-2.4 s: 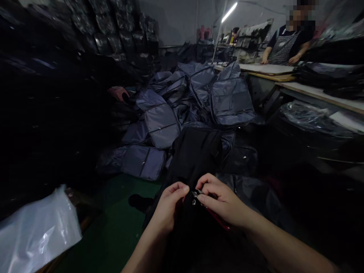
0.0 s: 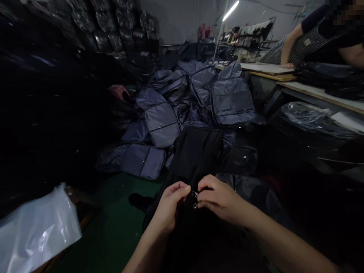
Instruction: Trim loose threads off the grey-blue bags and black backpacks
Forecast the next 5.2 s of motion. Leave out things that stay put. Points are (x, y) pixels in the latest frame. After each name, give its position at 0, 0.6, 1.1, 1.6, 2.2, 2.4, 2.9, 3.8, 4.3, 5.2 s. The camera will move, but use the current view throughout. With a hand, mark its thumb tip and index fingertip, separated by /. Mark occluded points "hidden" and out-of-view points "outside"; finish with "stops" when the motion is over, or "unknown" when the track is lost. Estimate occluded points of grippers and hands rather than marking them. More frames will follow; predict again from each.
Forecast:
red thread snips: (209, 203) (209, 185) (237, 163) (203, 188) (215, 187) (215, 204) (215, 213) (213, 217) (215, 218) (212, 215)
left hand: (190, 187)/(187, 194) (193, 188)/(189, 195) (193, 189)/(188, 195) (192, 188)/(189, 195) (195, 193)/(193, 197) (193, 191)/(190, 194) (193, 193)/(190, 195) (198, 186)/(197, 191) (194, 186)/(193, 193) (194, 187)/(192, 193)
right hand: (198, 206)/(198, 206) (198, 194)/(200, 192) (228, 161)/(226, 151) (196, 193)/(199, 196) (212, 176)/(207, 186) (206, 187)/(207, 196) (200, 195)/(204, 206) (204, 200)/(210, 208) (202, 198)/(207, 209) (203, 202)/(211, 209)

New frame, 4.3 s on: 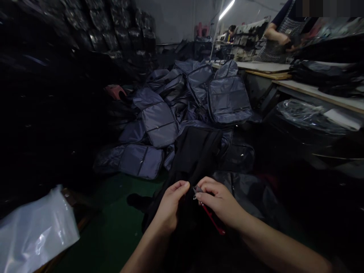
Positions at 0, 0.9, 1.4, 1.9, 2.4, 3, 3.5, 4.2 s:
red thread snips: (210, 214) (206, 211) (206, 208) (205, 207) (208, 209) stops

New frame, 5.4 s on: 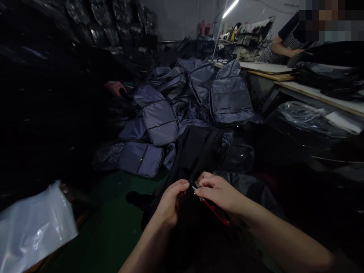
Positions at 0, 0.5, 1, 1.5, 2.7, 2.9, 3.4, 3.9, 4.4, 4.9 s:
red thread snips: (211, 206) (209, 204) (210, 204) (210, 204) (209, 203) (208, 199) (209, 205) (213, 198) (207, 194) (207, 195)
left hand: (189, 185)/(186, 188) (189, 186)/(186, 188) (188, 185)/(186, 187) (189, 185)/(187, 186) (189, 185)/(187, 188) (188, 185)/(186, 187) (187, 183)/(185, 186) (189, 183)/(187, 186) (189, 181)/(188, 174) (192, 183)/(195, 177)
right hand: (196, 192)/(203, 200) (198, 195)/(203, 200) (197, 194)/(203, 200) (198, 194)/(204, 200) (197, 193)/(202, 199) (197, 194)/(200, 199) (195, 192)/(203, 199) (201, 182)/(204, 191) (203, 178)/(200, 183) (203, 180)/(200, 187)

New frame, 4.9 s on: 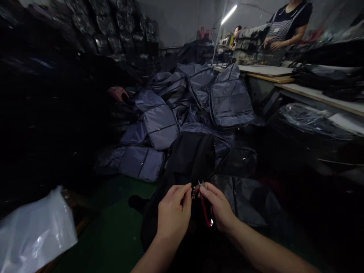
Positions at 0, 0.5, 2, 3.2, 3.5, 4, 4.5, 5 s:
black backpack: (182, 197) (182, 199) (189, 199) (185, 197) (180, 196) (178, 194) (174, 194) (166, 196)
red thread snips: (205, 205) (206, 201) (205, 187) (211, 197) (194, 226) (224, 167) (226, 160) (201, 208)
left hand: (190, 192)/(194, 185) (184, 189)/(187, 188) (190, 186)/(191, 189) (147, 171)/(146, 171) (171, 152)/(160, 143) (168, 146)/(165, 146) (156, 139)/(154, 135) (145, 136)/(143, 136)
right hand: (202, 188)/(199, 195) (202, 183)/(199, 190) (199, 189)/(200, 187) (201, 206)/(208, 203) (183, 253)/(190, 235) (211, 168)/(211, 166) (214, 163)/(220, 162) (190, 219)/(193, 193)

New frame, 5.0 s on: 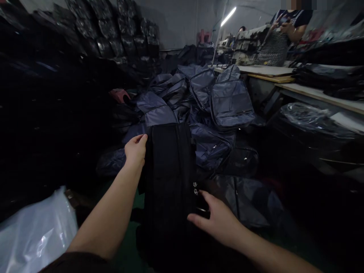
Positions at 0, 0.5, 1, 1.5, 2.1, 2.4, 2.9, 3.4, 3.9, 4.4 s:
black backpack: (169, 193) (185, 188) (202, 187) (204, 185) (188, 192) (187, 194) (192, 200) stops
red thread snips: (203, 204) (222, 176) (234, 167) (234, 166) (233, 166) (216, 171) (231, 162) (226, 164) (223, 166) (205, 192)
left hand: (148, 135)/(145, 135) (141, 164)/(136, 160) (163, 194)/(165, 199) (169, 191)/(172, 190) (160, 179)/(161, 177) (159, 177)/(159, 174) (162, 172)/(162, 171) (166, 175)/(166, 170) (189, 182)/(198, 180) (182, 173)/(186, 173)
right hand: (193, 215)/(195, 190) (208, 181)/(207, 173) (222, 169)/(217, 165) unknown

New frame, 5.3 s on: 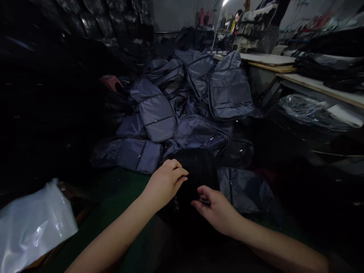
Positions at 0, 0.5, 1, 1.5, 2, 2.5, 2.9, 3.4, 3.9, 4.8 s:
black backpack: (191, 195) (189, 195) (188, 198) (186, 197) (183, 194) (178, 203) (167, 213) (166, 213) (167, 213) (175, 198)
red thread snips: (204, 200) (208, 173) (192, 167) (188, 162) (202, 156) (182, 156) (153, 165) (149, 168) (148, 169) (201, 160)
left hand: (185, 177)/(189, 174) (178, 165)/(179, 167) (174, 167)/(174, 168) (161, 161)/(161, 160) (154, 165)/(156, 158) (152, 168)/(155, 171) (151, 175)/(154, 176) (150, 174)/(152, 173) (150, 173)/(152, 173) (141, 166)/(139, 159)
right hand: (194, 203)/(195, 199) (199, 179)/(201, 169) (190, 170)/(192, 165) (186, 162)/(189, 161) (197, 159)/(198, 154) (177, 161)/(179, 156) (152, 169)/(153, 164) (151, 171)/(151, 165) (151, 174)/(149, 166) (187, 162)/(193, 163)

